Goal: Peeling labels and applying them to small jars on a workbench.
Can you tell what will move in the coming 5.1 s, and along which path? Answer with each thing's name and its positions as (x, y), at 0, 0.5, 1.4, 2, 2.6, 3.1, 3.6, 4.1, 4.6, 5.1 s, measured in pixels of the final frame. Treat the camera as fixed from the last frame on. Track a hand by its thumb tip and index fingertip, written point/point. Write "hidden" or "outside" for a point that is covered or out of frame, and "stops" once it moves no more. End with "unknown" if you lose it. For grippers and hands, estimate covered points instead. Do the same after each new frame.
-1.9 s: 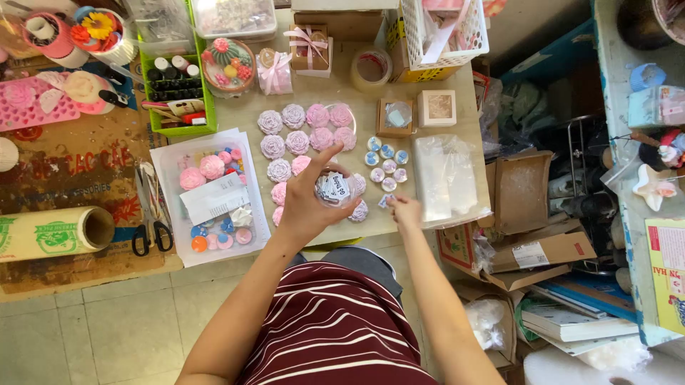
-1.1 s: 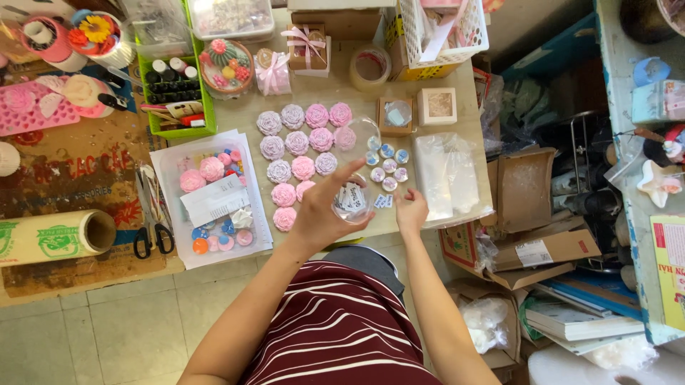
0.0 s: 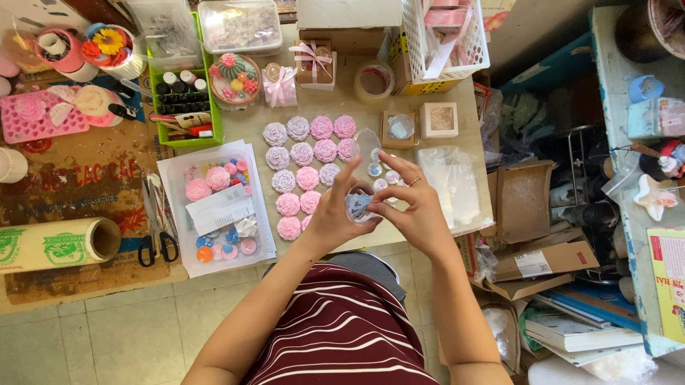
clear plastic cup of white labels: (361, 203) (353, 186) (360, 191) outside outside outside outside outside hidden hidden
clear plastic cup of blue-backed labels: (399, 126) (399, 126) (399, 126) (399, 126) (399, 126) (397, 128) (353, 166) (358, 206) (367, 231) (353, 210)
left hand: (378, 220)/(357, 156) (369, 205)/(355, 173) (385, 219)/(362, 155) (271, 186)/(258, 175) (274, 207)/(269, 200) (271, 212)/(271, 207) (332, 159)/(350, 150) (332, 179)/(366, 195) (370, 197)/(382, 218) (339, 181)/(376, 188)
right hand: (370, 209)/(373, 200) (393, 205)/(399, 207) (360, 212)/(362, 196) outside outside (398, 153)/(400, 121) (350, 202)/(360, 169) (361, 234)/(365, 229) (400, 180)/(406, 170) (366, 216)/(365, 203)

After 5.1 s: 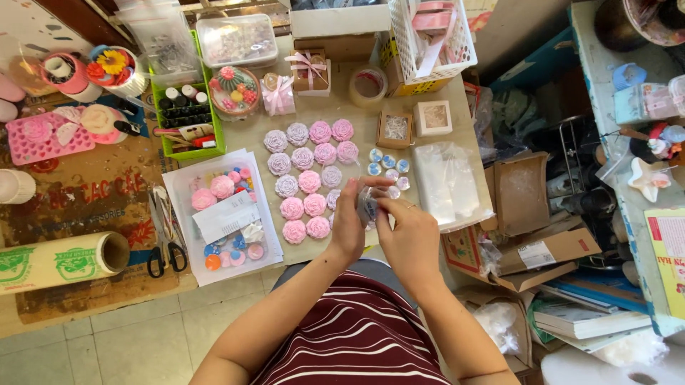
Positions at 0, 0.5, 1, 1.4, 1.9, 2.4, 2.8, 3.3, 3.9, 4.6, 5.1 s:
small white printed label: hidden hidden hidden (404, 209) (399, 207) (393, 206) stops
left hand: (351, 180)/(386, 184) (354, 179)/(389, 186) (348, 175)/(385, 181) (336, 172)/(373, 178) (346, 182)/(381, 184) (347, 181)/(381, 180) (346, 178)/(380, 179) (346, 180)/(379, 182) (350, 180)/(380, 179) (349, 179)/(382, 178) (346, 173)/(382, 174)
right hand: (380, 211)/(378, 199) (377, 211)/(383, 201) (372, 215)/(380, 198) (403, 207)/(407, 205) (381, 207)/(384, 200) (380, 208)/(381, 202) (402, 200)/(403, 194) (415, 189)/(419, 190) (376, 208)/(382, 202) (373, 204)/(374, 197) (377, 206)/(388, 202)

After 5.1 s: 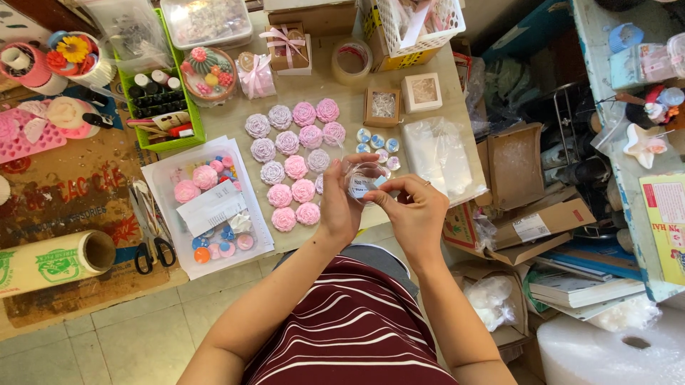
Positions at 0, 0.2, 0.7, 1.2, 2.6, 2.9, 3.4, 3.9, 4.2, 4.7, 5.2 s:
clear plastic cup of blue-backed labels: (364, 182) (360, 182) (358, 180) (367, 171) outside hidden hidden hidden hidden hidden hidden
white label printed Gỗ Thông: (382, 190) (382, 190) (382, 190) (382, 190) (382, 190) (382, 190) (381, 179) (382, 159) (370, 181) (339, 220) (354, 224)
blue-backed label: (378, 183) (403, 157) (396, 182) hidden (396, 175) stops
left hand: (335, 160)/(373, 159) (326, 157)/(368, 161) (355, 177)/(363, 163) (369, 168)/(363, 153) outside outside (314, 90)/(309, 75) (372, 170)/(365, 158) (363, 181)/(365, 178) (343, 214)/(347, 208) (351, 218)/(355, 211)
right hand: (368, 193)/(380, 189) (405, 163)/(406, 163) (396, 186)/(401, 182) (414, 160)/(401, 159) (407, 102)/(397, 100) (395, 185)/(395, 180) (379, 184)/(387, 183) (383, 175)/(381, 175) (377, 193)/(375, 188) (356, 214)/(353, 212) (365, 219)/(361, 218)

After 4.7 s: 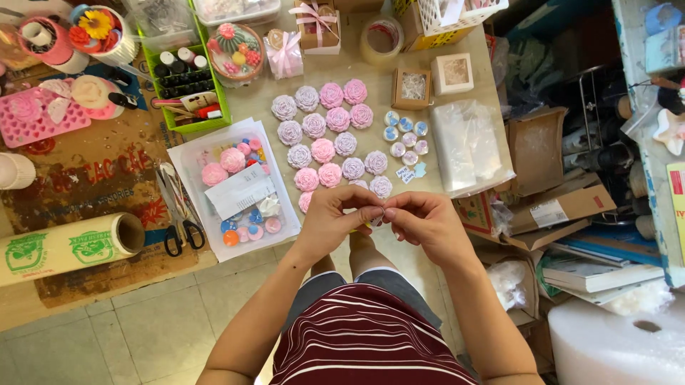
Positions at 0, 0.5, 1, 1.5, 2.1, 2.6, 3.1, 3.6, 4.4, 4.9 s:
white label printed Gỗ Thông: (379, 218) (396, 223) (504, 183) (536, 170) (522, 152) (514, 141) (509, 139) (501, 148) (475, 93) (473, 92)
light blue backing paper scrap: hidden hidden hidden hidden hidden (541, 170) (531, 181) stops
left hand: (378, 211)/(382, 205) (388, 215)/(392, 208) (477, 184)/(480, 177) (507, 174)/(507, 164) (499, 190)/(513, 176) (484, 150)/(481, 149) (471, 145)/(478, 148) (461, 161)/(469, 161) (377, 143)/(370, 123) (376, 157)/(376, 137)
right hand: (391, 211)/(386, 208) (401, 216)/(396, 215) (487, 184)/(481, 182) (507, 173)/(501, 172) (478, 183)/(470, 186) (554, 167)/(550, 172) (562, 162)/(560, 163) (498, 151)/(495, 152) (479, 119)/(477, 102) (477, 120)/(473, 102)

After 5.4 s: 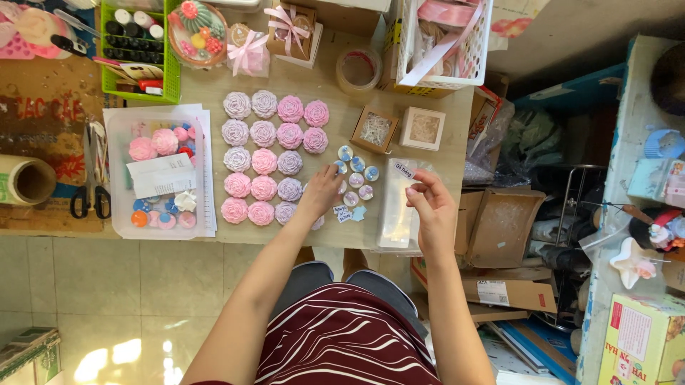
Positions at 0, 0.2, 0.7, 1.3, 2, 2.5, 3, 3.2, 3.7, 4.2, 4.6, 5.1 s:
small white jar with blue top: (340, 168) (342, 175) (368, 240) (378, 247) (368, 259) (367, 247) (362, 219) (344, 204) (341, 162) stops
white label printed Gỗ Thông: (404, 170) (405, 189) (376, 249) (377, 249) (364, 263) (367, 252) hidden hidden hidden hidden hidden hidden
left hand: (337, 195)/(344, 176) (347, 190)/(340, 173) (348, 238)/(378, 210) (361, 248)/(389, 218) (345, 259)/(382, 234) (348, 250)/(381, 229) (361, 235)/(363, 205) (358, 216)/(351, 189) (349, 188)/(341, 172) (338, 177)/(331, 168) (312, 193)/(311, 191) (329, 204)/(327, 198)
right hand: (410, 191)/(412, 175) (413, 195)/(414, 191) (390, 248)/(391, 248) (385, 248)/(394, 243) (376, 252)/(398, 239) (382, 238)/(394, 229) (390, 205)/(379, 208) (411, 207)/(405, 207) (392, 229)/(397, 222) (362, 218)/(363, 210) (346, 213)/(351, 203) (337, 213)/(342, 216)

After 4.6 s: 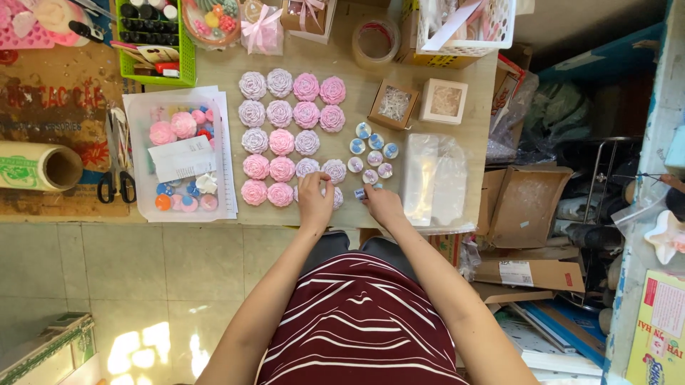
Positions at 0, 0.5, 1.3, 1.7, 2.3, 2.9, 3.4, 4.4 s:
small white printed label: (361, 194) (358, 191) (366, 211) (363, 212) (358, 218) (350, 217) (347, 219) hidden
left hand: (329, 182)/(328, 180) (347, 193)/(344, 186) (370, 217)/(371, 202) (372, 221)/(370, 205) (367, 227)/(363, 215) (359, 228)/(355, 213) (355, 226)/(353, 215) (479, 270)/(499, 270)
right hand: (363, 201)/(367, 191) (354, 201)/(359, 204) (383, 221)/(377, 221) (382, 222)/(375, 222) (376, 224)/(371, 224) (369, 229)/(362, 227) (366, 226)/(360, 225) (471, 255)/(466, 254)

